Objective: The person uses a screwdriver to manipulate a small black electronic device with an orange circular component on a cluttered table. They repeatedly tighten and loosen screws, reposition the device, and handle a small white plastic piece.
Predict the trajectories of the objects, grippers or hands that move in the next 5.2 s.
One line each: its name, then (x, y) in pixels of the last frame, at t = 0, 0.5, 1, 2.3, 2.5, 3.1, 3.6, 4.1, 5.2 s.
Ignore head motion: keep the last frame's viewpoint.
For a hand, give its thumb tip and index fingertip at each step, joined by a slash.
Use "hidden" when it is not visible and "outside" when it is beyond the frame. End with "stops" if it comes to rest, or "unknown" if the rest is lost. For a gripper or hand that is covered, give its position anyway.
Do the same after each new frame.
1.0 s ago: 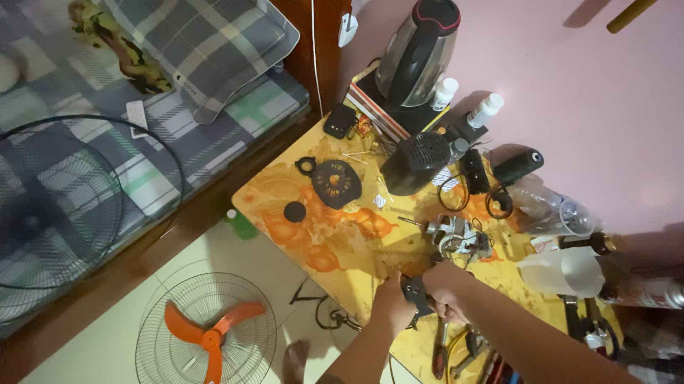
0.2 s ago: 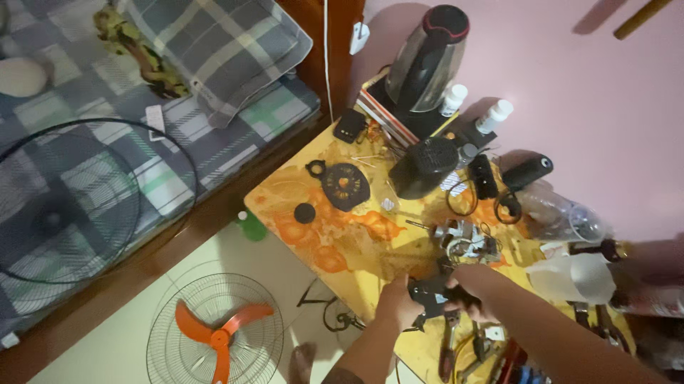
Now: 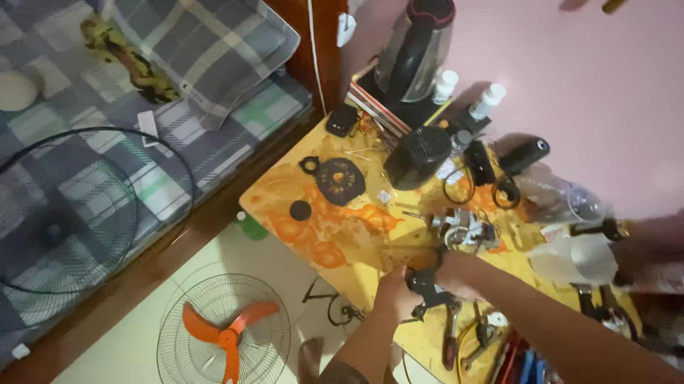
black plastic fan switch housing: (427, 288) (430, 290) (427, 288) (432, 289) (428, 289) (439, 286) (442, 285) (445, 286) (425, 292)
small screwdriver: (448, 280) (451, 293) (441, 295) (447, 283) hidden hidden hidden hidden hidden
right hand: (450, 295)/(447, 290) (451, 292)/(455, 305) (440, 285)/(439, 292) (449, 278)/(443, 282) (443, 289)/(443, 298) (457, 308)/(444, 296) (453, 312)/(441, 298) (457, 312)/(448, 299) (441, 294)/(444, 302)

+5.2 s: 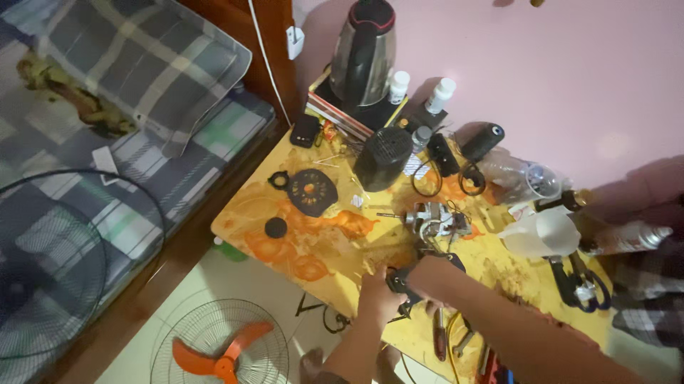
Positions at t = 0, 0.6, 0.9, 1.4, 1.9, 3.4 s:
black plastic fan switch housing: (407, 284) (413, 283) (450, 267) (444, 268) (440, 268) (419, 277)
right hand: (420, 285)/(425, 292) (425, 291)/(429, 283) (409, 292)/(408, 284) (421, 303)/(414, 294) (429, 299)/(423, 291) (431, 290)/(428, 287)

